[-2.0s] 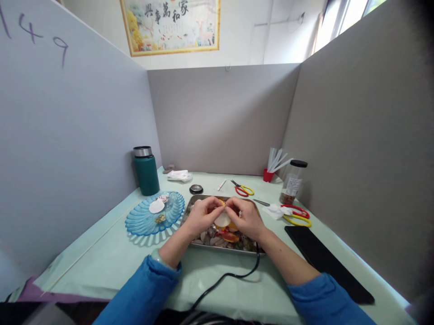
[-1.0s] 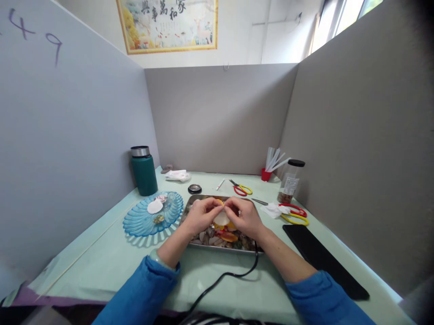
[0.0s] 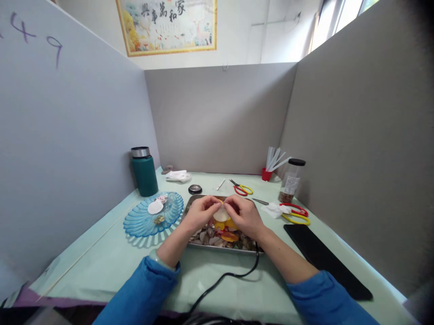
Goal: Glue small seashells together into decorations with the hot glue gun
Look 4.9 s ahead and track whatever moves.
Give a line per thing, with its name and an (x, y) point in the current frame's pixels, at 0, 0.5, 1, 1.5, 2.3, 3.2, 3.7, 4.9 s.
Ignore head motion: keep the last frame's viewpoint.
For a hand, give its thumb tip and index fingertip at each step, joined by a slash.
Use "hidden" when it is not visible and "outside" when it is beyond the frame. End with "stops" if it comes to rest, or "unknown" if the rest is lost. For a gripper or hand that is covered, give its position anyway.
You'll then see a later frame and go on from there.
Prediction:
left hand: (222, 205)/(221, 207) (227, 200)/(225, 202) (225, 202)/(223, 206) (222, 201)/(222, 205) (223, 201)/(222, 199) stops

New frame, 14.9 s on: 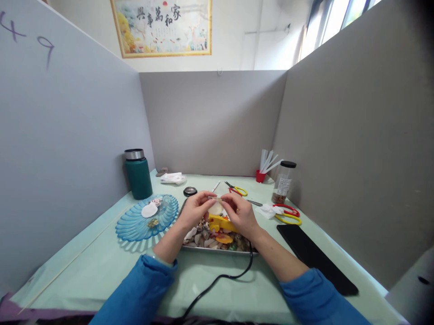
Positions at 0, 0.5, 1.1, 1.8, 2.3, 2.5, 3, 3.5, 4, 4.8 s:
cream scallop shell decoration: (216, 208) (217, 207) (219, 207) (216, 208) (215, 209) (215, 209) (211, 203) (205, 197) stops
yellow hot glue gun: (224, 224) (224, 224) (224, 224) (224, 224) (224, 224) (224, 224) (224, 224) (233, 190) (232, 196) (229, 200)
left hand: (217, 200)/(217, 197) (217, 201)/(220, 201) (219, 205)/(221, 202) (217, 201)/(217, 201) (217, 202)/(218, 204) (217, 202)/(218, 201) (210, 195)/(210, 197) (204, 191)/(203, 191) (205, 192)/(205, 192) (205, 193)/(207, 194)
right hand: (224, 203)/(222, 201) (225, 205)/(222, 201) (226, 204)/(223, 200) (222, 205)/(221, 201) (222, 205)/(221, 204) (222, 205)/(222, 204) (221, 217)/(224, 212) (232, 195)/(232, 195) (225, 208)/(222, 206) (224, 212)/(221, 211)

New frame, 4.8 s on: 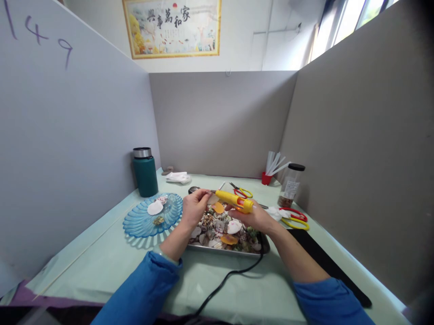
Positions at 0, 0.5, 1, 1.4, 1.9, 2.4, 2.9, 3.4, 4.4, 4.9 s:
cream scallop shell decoration: (213, 198) (211, 196) (212, 197) (213, 198) (213, 198) (211, 196) (210, 194) (221, 206) stops
yellow hot glue gun: (235, 201) (238, 199) (237, 199) (234, 202) (236, 201) (237, 200) (232, 210) (233, 224) stops
left hand: (211, 193)/(212, 194) (210, 190)/(209, 191) (211, 191)/(211, 192) (211, 193)/(212, 194) (211, 192)/(211, 193) (211, 191)/(210, 192) (208, 189)/(208, 191) (221, 201)/(220, 204) stops
right hand: (229, 213)/(226, 211) (231, 210)/(229, 208) (231, 211)/(228, 210) (228, 214)/(227, 212) (229, 212)/(227, 211) (231, 211)/(228, 210) (231, 220)/(235, 218) (229, 205)/(229, 207) (298, 253)/(309, 236) (308, 256)/(317, 241)

